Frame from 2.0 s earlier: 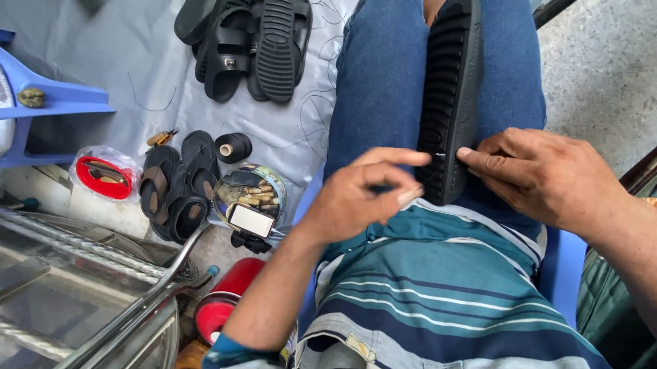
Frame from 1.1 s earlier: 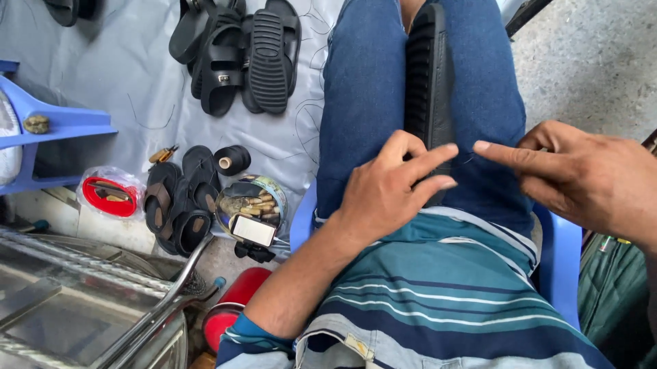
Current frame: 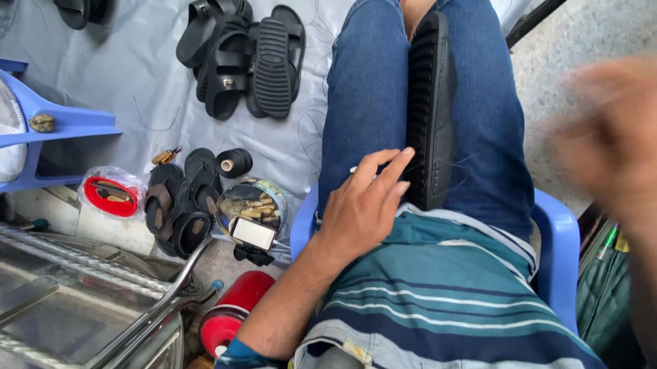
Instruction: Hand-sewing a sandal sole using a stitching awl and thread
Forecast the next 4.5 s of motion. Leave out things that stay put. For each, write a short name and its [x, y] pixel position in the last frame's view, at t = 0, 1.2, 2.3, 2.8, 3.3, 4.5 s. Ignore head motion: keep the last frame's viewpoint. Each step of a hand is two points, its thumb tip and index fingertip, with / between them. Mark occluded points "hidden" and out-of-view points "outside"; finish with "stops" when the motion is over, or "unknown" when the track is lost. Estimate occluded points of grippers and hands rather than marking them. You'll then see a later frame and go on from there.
black sewing thread: [460, 164] [410, 162] hidden hidden [413, 154] hidden
left hand: [402, 185]/[409, 152] [369, 156]/[363, 136] [430, 178]/[423, 161] [409, 180]/[413, 164] [408, 160]/[412, 139] [421, 171]/[416, 163]
right hand: [549, 130]/[556, 93] [481, 171]/[445, 142] [459, 155]/[444, 146] [457, 160]/[451, 142] [468, 168]/[444, 146] [466, 167]/[442, 146]

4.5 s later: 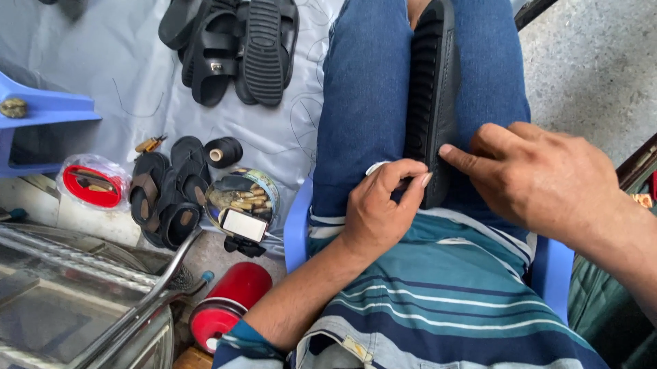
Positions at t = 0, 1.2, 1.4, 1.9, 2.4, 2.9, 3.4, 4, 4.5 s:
stitching awl: [468, 164] [463, 155] [467, 155] [522, 140] [500, 174] [575, 142] [481, 148] [644, 45] [483, 151]
black sewing thread: hidden [412, 153] [427, 150] [476, 146] [453, 165] [469, 158] [410, 161] stops
left hand: [424, 173]/[419, 165] [406, 160]/[393, 139] [412, 171]/[437, 134] [446, 175]/[454, 135] [441, 163]/[442, 162] [423, 199]/[425, 196] [409, 188]/[420, 193] [429, 192]/[416, 134] [428, 187]/[417, 134]
right hand: [469, 169]/[445, 146] [455, 166]/[446, 143] [469, 169]/[447, 146] [546, 164]/[506, 130] [466, 174]/[483, 181] [542, 144]/[532, 144] [463, 149]/[464, 139] [616, 36]/[624, 27] [466, 154]/[466, 141]

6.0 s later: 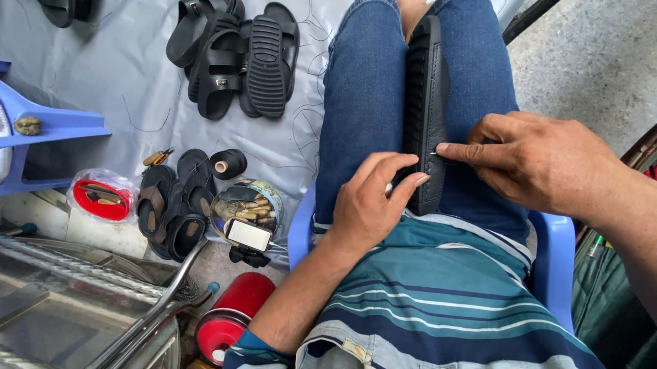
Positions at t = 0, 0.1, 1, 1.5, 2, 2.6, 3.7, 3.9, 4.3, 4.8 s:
black sandal with ridged sole: [425, 115] [425, 115] [433, 112] [436, 125] [429, 124] [433, 115] [433, 122] [430, 119] [428, 124] [425, 125]
stitching awl: [464, 155] [463, 156] [461, 158] [470, 172] [510, 157] [515, 173] [491, 163] [486, 161] [466, 151] [477, 161]
black sewing thread: hidden hidden hidden [421, 172] [457, 177] [474, 173] [464, 167] [409, 172] [406, 174] [397, 173]
left hand: [422, 179]/[414, 157] [421, 178]/[415, 159] [422, 188]/[422, 168] [409, 176]/[415, 160] [404, 179]/[444, 145] [462, 174]/[467, 138] [407, 186]/[415, 154] [392, 185]/[403, 172] [409, 208]/[402, 169] [373, 180]/[374, 188]
right hand: [478, 166]/[440, 144] [474, 165]/[440, 145] [455, 167]/[452, 152] [471, 182]/[445, 160] [530, 182]/[487, 146] [534, 193]/[488, 163] [510, 159]/[524, 109] [474, 162]/[469, 152] [449, 147]/[444, 136] [457, 178]/[451, 154]

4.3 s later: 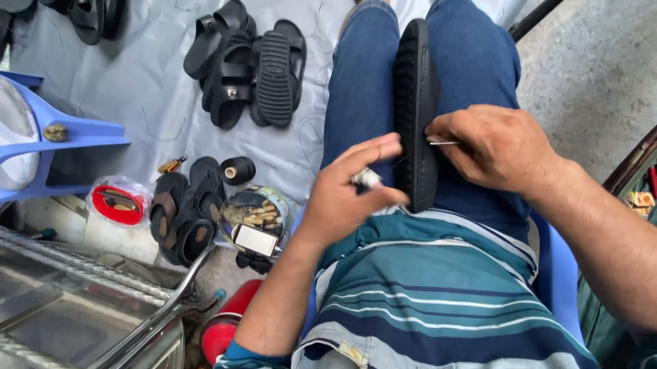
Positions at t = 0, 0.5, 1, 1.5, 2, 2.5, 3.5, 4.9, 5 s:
stitching awl: [455, 142] [466, 152] [451, 150] [453, 150] [445, 150] [436, 137] [458, 149] [464, 152] [464, 153]
black sewing thread: [396, 162] [390, 165] hidden hidden hidden hidden [424, 148] [461, 142] [439, 160]
left hand: [399, 193]/[393, 159] [368, 172]/[369, 180] [413, 179]/[403, 149] [417, 174]/[405, 153] [412, 171]/[406, 154] [415, 171]/[407, 151] [380, 163]/[425, 126] [384, 172]/[395, 138] [384, 167]/[393, 147]
right hand: [439, 140]/[434, 129] [447, 168]/[442, 146] [467, 162]/[433, 140] [468, 160]/[430, 139] [449, 152]/[429, 136] [436, 138]/[436, 136] [479, 167]/[443, 133] [563, 93]/[559, 78] [465, 151]/[460, 127]

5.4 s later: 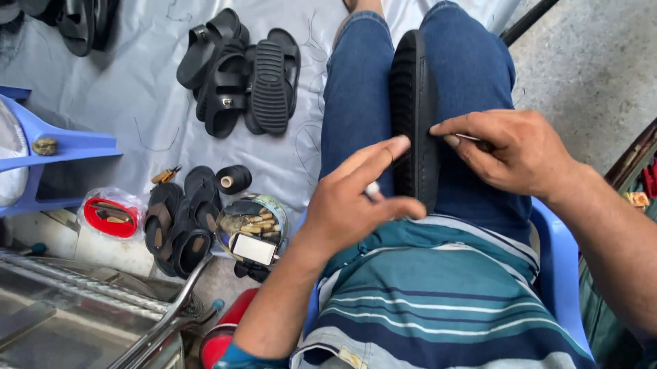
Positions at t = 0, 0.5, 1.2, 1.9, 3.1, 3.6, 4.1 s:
stitching awl: [472, 138] [466, 148] [451, 148] [442, 144] [450, 144] [453, 149] [492, 141]
black sewing thread: hidden hidden hidden hidden [400, 160] [416, 146] [453, 150]
left hand: [413, 206]/[409, 149] [297, 127]/[307, 143] [417, 174]/[407, 153] [423, 176]/[411, 153] [371, 181]/[375, 175] [398, 165]/[422, 127] [438, 167]/[438, 127]
right hand: [454, 140]/[436, 130] [484, 168]/[449, 133] [464, 163]/[429, 137] [441, 149]/[431, 139] [451, 160]/[439, 136] [455, 161]/[434, 138] [522, 152]/[472, 129]

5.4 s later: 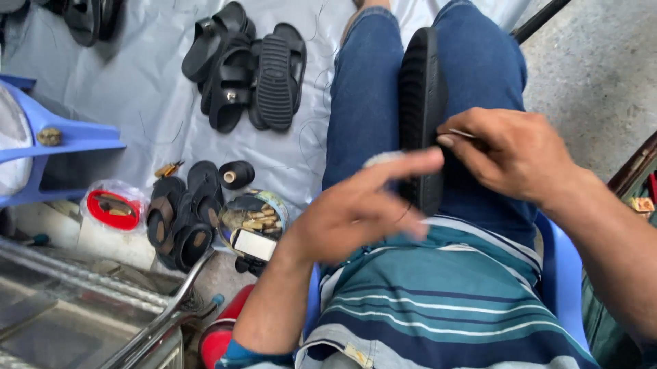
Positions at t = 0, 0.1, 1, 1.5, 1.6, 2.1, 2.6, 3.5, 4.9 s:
stitching awl: [466, 134] [464, 129] [459, 144] [459, 141] [459, 141] [459, 144] [451, 137] [462, 146] hidden
black sewing thread: hidden hidden hidden hidden hidden hidden hidden [434, 140] [456, 151]
left hand: [394, 213]/[415, 221] [386, 230]/[414, 236] [374, 152]/[369, 130] [424, 172]/[414, 146] [424, 171]/[414, 146] [425, 169]/[422, 148] [429, 170]/[420, 145] [402, 159]/[443, 113] [413, 174]/[424, 166]
right hand: [448, 142]/[449, 131] [446, 138]/[447, 129] [477, 161]/[441, 134] [475, 155]/[436, 132] [476, 154]/[437, 133] [464, 152]/[441, 133] [449, 136]/[449, 133] [469, 163]/[440, 132] [536, 106]/[545, 57]

